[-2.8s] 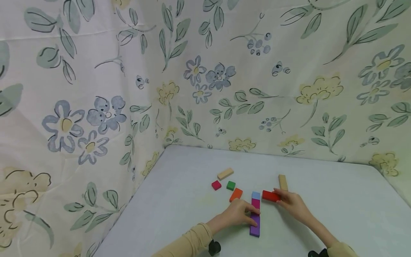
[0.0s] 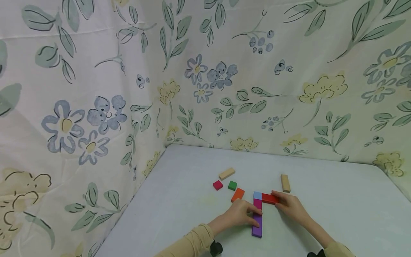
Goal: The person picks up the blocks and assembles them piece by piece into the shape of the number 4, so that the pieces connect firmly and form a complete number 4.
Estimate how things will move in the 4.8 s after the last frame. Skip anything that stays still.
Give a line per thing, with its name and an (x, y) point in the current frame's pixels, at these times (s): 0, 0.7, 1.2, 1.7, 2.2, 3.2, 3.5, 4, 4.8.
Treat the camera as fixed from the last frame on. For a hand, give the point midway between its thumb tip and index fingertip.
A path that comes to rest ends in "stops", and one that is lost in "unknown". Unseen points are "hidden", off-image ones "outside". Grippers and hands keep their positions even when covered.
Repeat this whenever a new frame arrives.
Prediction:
right hand: (275, 200) (274, 200) (274, 200) (276, 200) (282, 198) (290, 189) (289, 188) (291, 188) (287, 185)

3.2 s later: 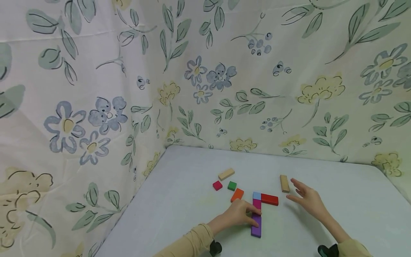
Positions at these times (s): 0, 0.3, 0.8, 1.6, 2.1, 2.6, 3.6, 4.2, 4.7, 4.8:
long plain wooden block: (284, 183) (284, 183) (284, 183) (284, 183) (284, 183) (284, 185) (287, 184) (291, 181) (294, 178) (294, 178)
right hand: (289, 189) (288, 188) (290, 188) (286, 186) (286, 186) (285, 188) (290, 186) (294, 183) (296, 180) (297, 180)

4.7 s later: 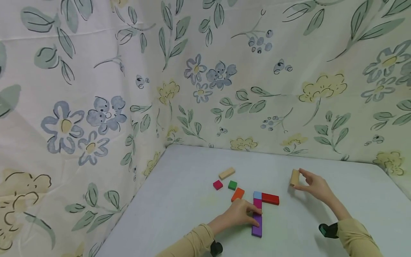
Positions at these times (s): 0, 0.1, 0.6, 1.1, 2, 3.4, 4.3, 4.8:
long plain wooden block: (295, 178) (295, 178) (294, 175) (290, 173) (277, 172) (262, 171) (260, 174) (260, 175)
right hand: (297, 179) (298, 179) (297, 176) (293, 173) (280, 172) (264, 173) (262, 175) (262, 176)

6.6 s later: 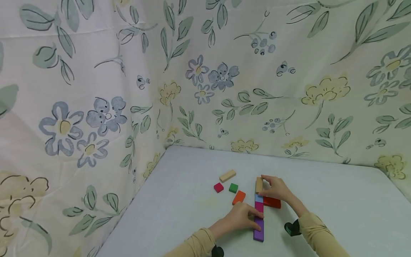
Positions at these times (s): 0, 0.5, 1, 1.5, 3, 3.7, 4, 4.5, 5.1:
right hand: (260, 187) (260, 188) (259, 188) (259, 189) (263, 182) (266, 176) (269, 174) (271, 177) (270, 185)

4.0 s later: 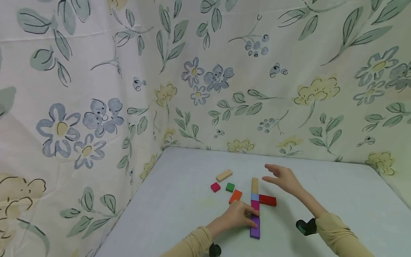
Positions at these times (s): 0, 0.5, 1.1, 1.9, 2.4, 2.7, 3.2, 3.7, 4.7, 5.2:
right hand: (264, 173) (266, 175) (265, 183) (260, 194) (258, 200) (258, 201) (257, 204) stops

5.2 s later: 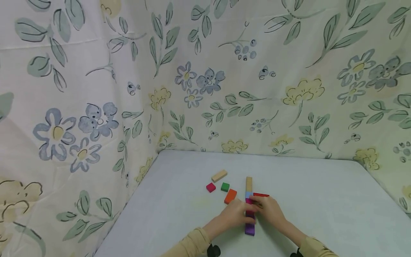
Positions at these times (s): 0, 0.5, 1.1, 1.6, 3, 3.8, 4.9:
left hand: (258, 220) (257, 208) (243, 201) (237, 199) (231, 201) (230, 201) (227, 202)

